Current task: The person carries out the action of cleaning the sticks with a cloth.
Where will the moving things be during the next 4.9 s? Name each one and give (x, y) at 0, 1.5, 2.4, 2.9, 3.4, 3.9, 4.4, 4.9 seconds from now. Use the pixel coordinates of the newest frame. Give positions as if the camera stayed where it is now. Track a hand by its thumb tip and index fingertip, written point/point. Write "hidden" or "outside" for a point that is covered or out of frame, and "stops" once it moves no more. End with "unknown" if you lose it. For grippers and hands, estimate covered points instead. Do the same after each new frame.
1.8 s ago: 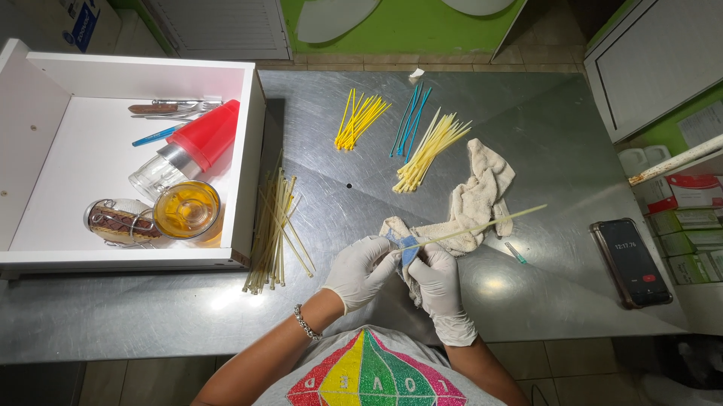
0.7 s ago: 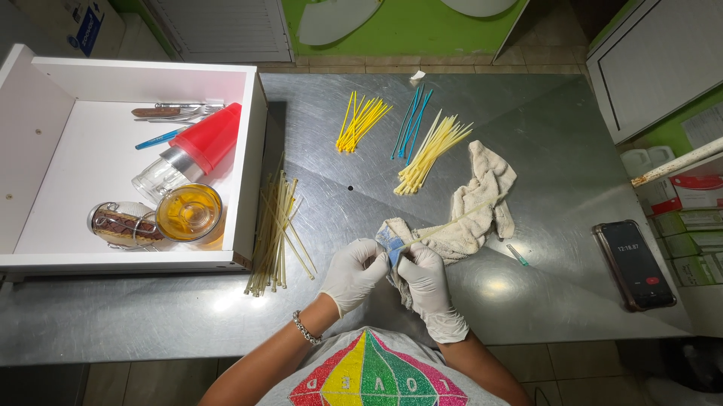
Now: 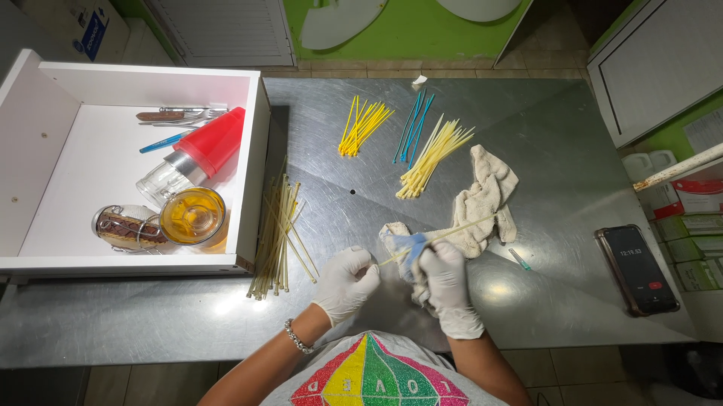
pale cream zip tie: (435, 238) (417, 251) (433, 163) hidden hidden hidden hidden hidden
pale cream zip tie: hidden hidden hidden hidden hidden (286, 227) (356, 210) (440, 240)
left hand: (376, 269)/(371, 278) (367, 276)/(363, 282) (412, 172)/(410, 182) (409, 184)/(404, 201) (295, 258)/(282, 267) (293, 252)/(289, 261) (347, 247)/(339, 255) (397, 267)/(392, 258)
right hand: (416, 246)/(419, 255) (430, 246)/(423, 242) (450, 246)/(450, 249) (452, 244)/(449, 242) (446, 243)/(444, 245) (444, 246)/(441, 246) (445, 249)/(439, 238) (418, 257)/(421, 268)

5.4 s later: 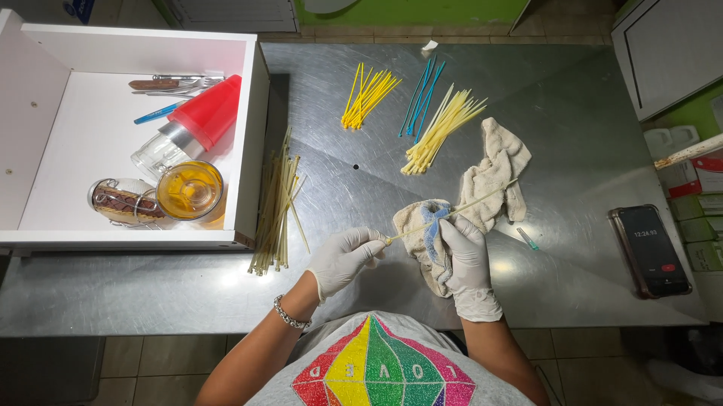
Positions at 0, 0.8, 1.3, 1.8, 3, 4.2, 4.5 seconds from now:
pale cream zip tie: (451, 213) (475, 219) (460, 225) (440, 227) (445, 225) (434, 226) (432, 233)
left hand: (381, 243)/(388, 245) (390, 252)/(387, 253) (394, 262)/(389, 264) (389, 263)/(384, 267) (388, 258)/(379, 269) (384, 265)/(375, 276) (387, 271)/(377, 279)
right hand: (437, 221)/(437, 231) (400, 252)/(400, 246) (407, 248)/(404, 249) (423, 241)/(418, 242) (430, 231)/(428, 232) (446, 219)/(445, 225) (455, 215)/(454, 223)

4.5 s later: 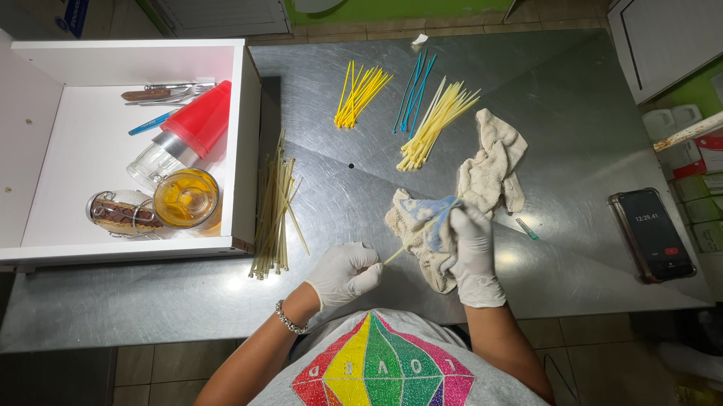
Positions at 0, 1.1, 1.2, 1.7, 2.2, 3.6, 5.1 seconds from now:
pale cream zip tie: (427, 229) (442, 217) (438, 219) (396, 196) (428, 211) (408, 192) (331, 206)
left hand: (384, 269)/(374, 278) (384, 251)/(380, 263) (382, 257)/(377, 271) (347, 242)/(352, 258) (393, 242)/(382, 269) (382, 251)/(370, 254) (381, 218)/(385, 221)
right hand: (449, 210)/(449, 218) (430, 217)/(431, 227) (438, 215)/(442, 224) (486, 205)/(483, 203) (389, 253)/(389, 248) (386, 240)/(386, 243) (417, 227)/(417, 225)

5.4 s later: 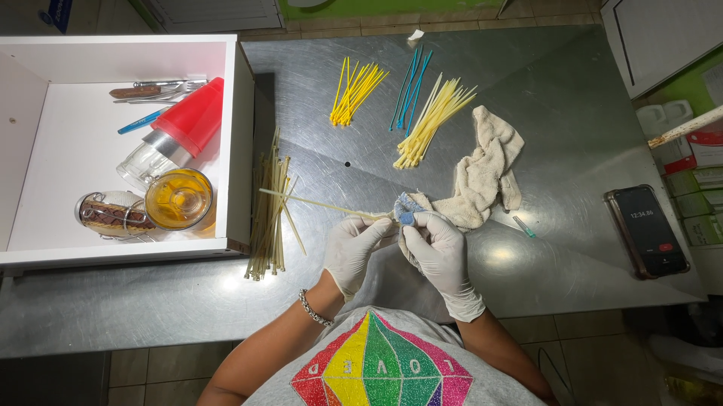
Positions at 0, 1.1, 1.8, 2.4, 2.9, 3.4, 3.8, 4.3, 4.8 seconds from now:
pale cream zip tie: (328, 205) (372, 141) (423, 123) hidden hidden hidden hidden hidden hidden
left hand: (393, 218)/(393, 219) (391, 200)/(387, 174) (402, 132)/(399, 127) (299, 236)/(289, 245) (278, 220)/(276, 224) (275, 215)/(271, 218) (282, 215)/(271, 211) (274, 219)/(275, 220) (273, 216)/(275, 219)
right hand: (402, 229)/(401, 226) (417, 222)/(414, 223) (418, 221)/(417, 223) (415, 222)/(413, 225) (415, 226)/(414, 227) stops

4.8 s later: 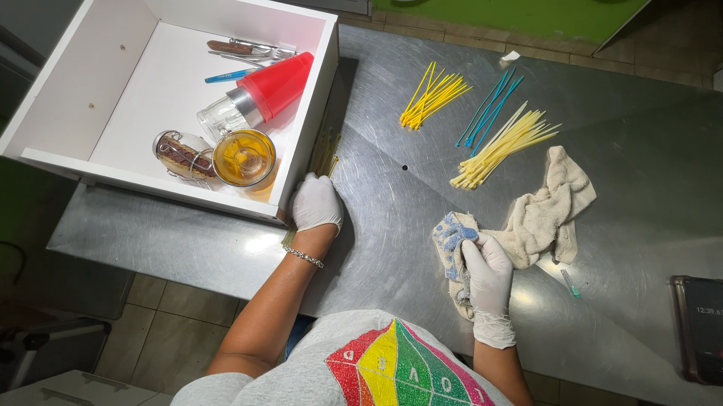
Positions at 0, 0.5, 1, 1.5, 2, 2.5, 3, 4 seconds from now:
cream cloth with blue patch: (519, 230) (518, 229) (518, 229) (517, 230) (524, 234) (537, 234) (531, 233) (527, 236)
bright yellow zip tie: hidden hidden (334, 154) (350, 160) (434, 175) (513, 210) (514, 232) (492, 225)
left hand: (323, 189)/(325, 193) (334, 176)/(333, 181) (335, 159)/(338, 162) (356, 165)/(357, 163) (374, 158)/(376, 148) (468, 240)/(467, 232) (458, 247)/(455, 247) (437, 236)/(436, 241)
right hand: (463, 241)/(462, 240) (463, 242)/(463, 241) (464, 239)/(463, 240) (464, 241)/(463, 241) (475, 235)/(474, 232) (471, 236)/(472, 231) (461, 241)/(463, 235) (477, 247)/(479, 242)

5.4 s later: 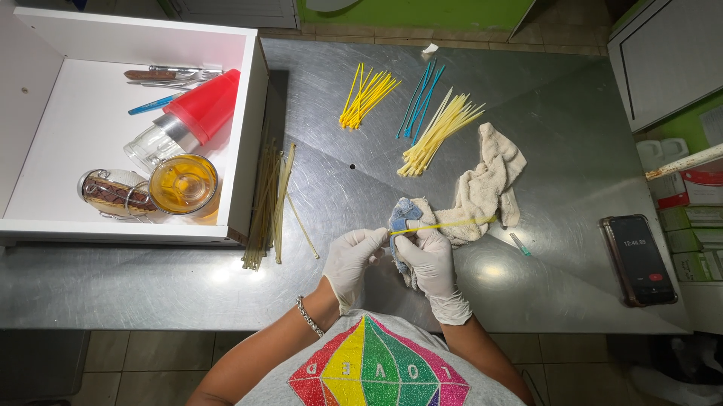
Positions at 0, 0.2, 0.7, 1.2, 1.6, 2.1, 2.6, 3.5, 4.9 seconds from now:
bright yellow zip tie: (442, 224) (445, 224) (412, 228) (420, 198) (445, 216) (441, 214) (446, 222) (433, 220) (445, 240)
left hand: (388, 228)/(388, 240) (393, 233)/(390, 243) (361, 240)/(359, 244) (376, 226)/(377, 231) (391, 243)/(387, 243) (394, 245)/(394, 241) (392, 253)/(393, 249) (385, 246)/(385, 248) (389, 244)/(385, 237)
right hand: (392, 238)/(392, 231) (393, 236)/(390, 229) (480, 218)/(478, 207) (409, 229)/(408, 223) (403, 238)/(401, 232) (396, 240)/(395, 234) (392, 253)/(390, 245) (392, 249)/(393, 248) (389, 243)/(394, 236)

